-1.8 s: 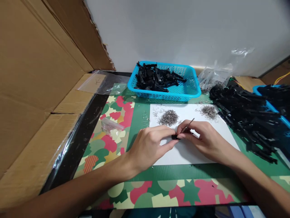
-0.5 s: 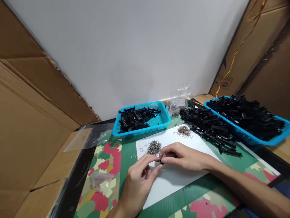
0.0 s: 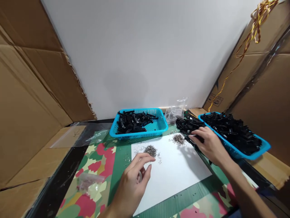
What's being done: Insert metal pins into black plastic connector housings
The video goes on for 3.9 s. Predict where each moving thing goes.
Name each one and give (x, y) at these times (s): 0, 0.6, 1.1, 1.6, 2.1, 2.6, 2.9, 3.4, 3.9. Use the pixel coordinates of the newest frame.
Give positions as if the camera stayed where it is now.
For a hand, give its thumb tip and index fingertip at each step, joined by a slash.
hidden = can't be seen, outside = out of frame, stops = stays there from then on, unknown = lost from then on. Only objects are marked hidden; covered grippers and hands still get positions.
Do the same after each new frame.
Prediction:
black plastic connector housing: (192, 139) (221, 154) hidden hidden hidden hidden hidden hidden hidden
black plastic connector housing: hidden hidden hidden (136, 129) (149, 155) (151, 157) (150, 152) (156, 157) (155, 156)
thin metal rod tool: hidden hidden hidden hidden (156, 163) (161, 169) (167, 167) hidden hidden
left hand: (150, 166)/(156, 163) (152, 172)/(160, 177) (150, 181)/(162, 184) (151, 188)/(162, 187) (139, 158)/(141, 151) (150, 161)/(150, 159) (150, 156)/(147, 160) (150, 159)/(151, 165) (151, 159)/(152, 165)
right hand: (189, 136)/(189, 137) (215, 153)/(215, 150) (158, 128)/(156, 128) (134, 132)/(137, 130) (152, 153)/(149, 156) (155, 160)/(154, 159) (167, 166)/(167, 163) (166, 161)/(167, 165) (166, 162)/(165, 167)

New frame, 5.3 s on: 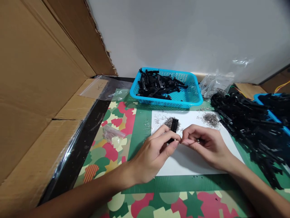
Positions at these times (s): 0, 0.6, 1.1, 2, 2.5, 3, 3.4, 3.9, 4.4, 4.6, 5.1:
black plastic connector housing: (174, 128) (170, 130) (166, 126) (167, 125) (171, 128) (174, 132) (174, 133) (174, 136) (176, 136) (177, 135) (177, 137)
thin metal rod tool: (198, 140) (200, 143) (197, 145) (201, 150) (196, 160) (195, 164) (193, 168) (193, 170) (191, 169) (193, 171) (196, 171)
left hand: (178, 142)/(183, 146) (184, 145)/(181, 148) (174, 139)/(176, 142) (174, 139)/(179, 139) (181, 142)/(168, 120) (183, 146)/(175, 136) (184, 147)/(174, 140) (184, 148)/(176, 137) (183, 150)/(180, 139) (184, 151)/(178, 139) (184, 150)/(175, 142)
right hand: (182, 140)/(185, 145) (181, 143)/(183, 149) (183, 138)/(178, 137) (186, 140)/(183, 143) (185, 141)/(185, 151) (183, 145)/(185, 156) (184, 146)/(183, 154) (185, 147)/(184, 157) (182, 147)/(186, 157) (182, 147)/(186, 158) (183, 153)/(187, 165)

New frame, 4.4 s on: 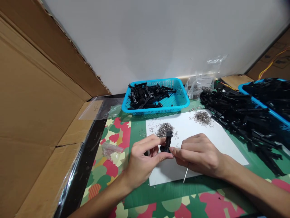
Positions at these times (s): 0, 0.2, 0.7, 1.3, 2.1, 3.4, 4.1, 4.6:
black plastic connector housing: (168, 142) (168, 141) (171, 143) (175, 144) (176, 146) (177, 149) (175, 151) (178, 148)
thin metal rod tool: (186, 173) (188, 175) (190, 174) (190, 164) (181, 125) (180, 133) (179, 141) hidden
left hand: (175, 155)/(171, 145) (176, 156)/(170, 145) (177, 155)/(170, 148) (167, 145)/(176, 155) (173, 151)/(173, 146) (172, 154)/(174, 152) stops
right hand: (175, 152)/(180, 162) (175, 153)/(180, 163) (177, 158)/(181, 169) (176, 149)/(171, 150) (182, 125)/(180, 121) (176, 146)/(179, 134) (178, 149)/(179, 148) (181, 143)/(184, 141)

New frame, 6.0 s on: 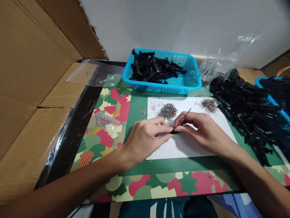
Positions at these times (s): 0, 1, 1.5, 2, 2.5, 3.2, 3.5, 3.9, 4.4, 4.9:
black plastic connector housing: (175, 131) (175, 119) (171, 119) (171, 121) (172, 114) (170, 120) (171, 119) (169, 123) (173, 125) (169, 117)
thin metal rod tool: (183, 119) (201, 126) (181, 147) (188, 150) (190, 131) (195, 125) (192, 124) (186, 128) (190, 131) (184, 134)
left hand: (169, 134)/(174, 133) (172, 126)/(169, 121) (177, 130)/(171, 125) (177, 133)/(175, 130) (175, 128)/(172, 124) (171, 123)/(169, 129) (171, 121)/(168, 131) (173, 124)/(168, 132) (172, 128)/(170, 135) (170, 123)/(167, 129)
right hand: (176, 127)/(175, 130) (196, 132)/(196, 143) (181, 144)/(178, 146) (187, 147)/(179, 149) (176, 133)/(177, 136) (174, 123)/(171, 129) (172, 123)/(174, 129) (174, 122)/(177, 129) (180, 121)/(179, 125) (174, 124)/(170, 127)

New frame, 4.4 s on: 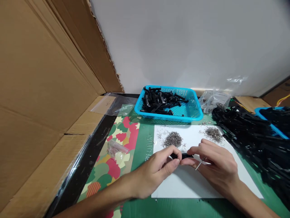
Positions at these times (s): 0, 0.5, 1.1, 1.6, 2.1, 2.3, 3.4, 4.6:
black plastic connector housing: (182, 156) (178, 148) (181, 146) (182, 146) (183, 146) (184, 147) (179, 153) (187, 159)
thin metal rod tool: (199, 165) (193, 167) (207, 173) (203, 186) (201, 183) (201, 182) hidden (196, 141)
left hand: (182, 160)/(180, 167) (179, 154)/(177, 160) (180, 156)/(178, 146) (181, 158)/(181, 144) (181, 157)/(183, 144) (181, 158)/(186, 144) (182, 161)/(177, 149) (180, 164)/(183, 158)
right hand: (188, 153)/(188, 157) (183, 156)/(179, 158) (190, 158)/(188, 162) (191, 160)/(186, 168) (190, 160)/(184, 164) (189, 159)/(183, 164) (185, 154)/(183, 155) (188, 149)/(186, 152)

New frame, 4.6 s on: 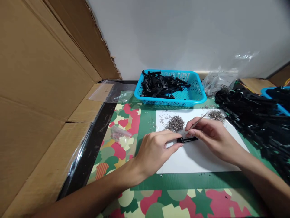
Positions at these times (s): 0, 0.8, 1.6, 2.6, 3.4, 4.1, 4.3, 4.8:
black plastic connector housing: (188, 139) (186, 142) (185, 130) (169, 123) (172, 120) (175, 123) (176, 125) (184, 131)
thin metal rod tool: (198, 122) (192, 131) hidden hidden hidden (206, 128) (207, 131) (205, 130)
left hand: (181, 145)/(184, 139) (181, 145)/(184, 145) (179, 131)/(175, 131) (175, 128)/(170, 124) (172, 122)/(170, 123) (183, 139)/(183, 141) (184, 140)/(184, 141) (191, 146)/(189, 152)
right hand: (189, 130)/(187, 133) (187, 138)/(185, 143) (201, 121)/(200, 126) (213, 111)/(211, 113) (209, 119)/(208, 121) (191, 139)/(190, 133) (189, 139)/(188, 139) (192, 149)/(191, 151)

